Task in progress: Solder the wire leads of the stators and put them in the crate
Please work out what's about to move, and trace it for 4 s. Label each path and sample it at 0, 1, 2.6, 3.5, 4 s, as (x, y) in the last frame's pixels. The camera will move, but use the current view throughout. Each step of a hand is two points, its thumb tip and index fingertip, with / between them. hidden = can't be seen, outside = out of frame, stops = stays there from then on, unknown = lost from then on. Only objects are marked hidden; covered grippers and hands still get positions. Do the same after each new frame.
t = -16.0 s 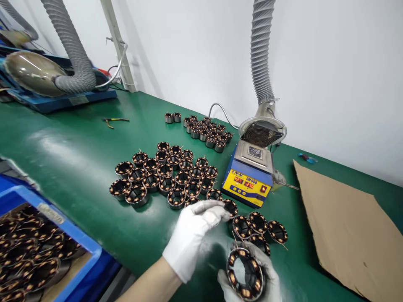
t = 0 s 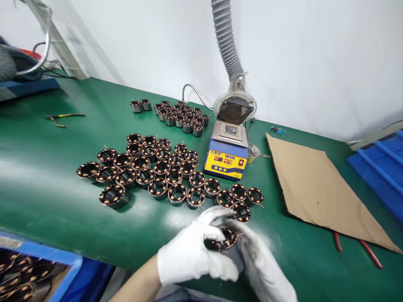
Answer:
copper-wound ring stator: (224, 247) (229, 242) (235, 242) stops
left hand: (233, 254)/(229, 247) (222, 210)/(230, 217) (224, 215)/(221, 195) (220, 206)/(222, 198) (223, 221)/(222, 209)
right hand: (248, 238)/(237, 225) (245, 233)/(226, 233) unknown

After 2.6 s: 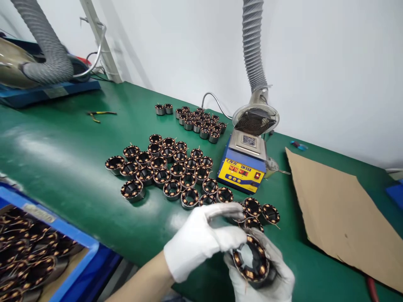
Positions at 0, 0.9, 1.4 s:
left hand: (241, 229)/(238, 207) (236, 218)/(238, 211) (238, 235)/(237, 222)

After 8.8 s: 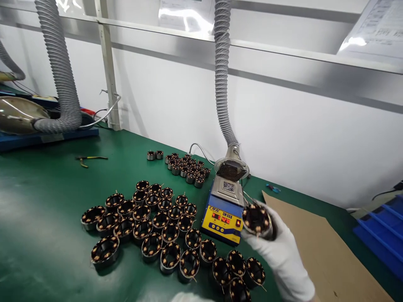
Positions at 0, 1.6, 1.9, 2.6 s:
copper-wound ring stator: (259, 221) (256, 179) (243, 204) (242, 231)
right hand: (244, 229)/(255, 205) (253, 179)/(255, 176) (229, 209)/(239, 192) (233, 232)/(241, 213)

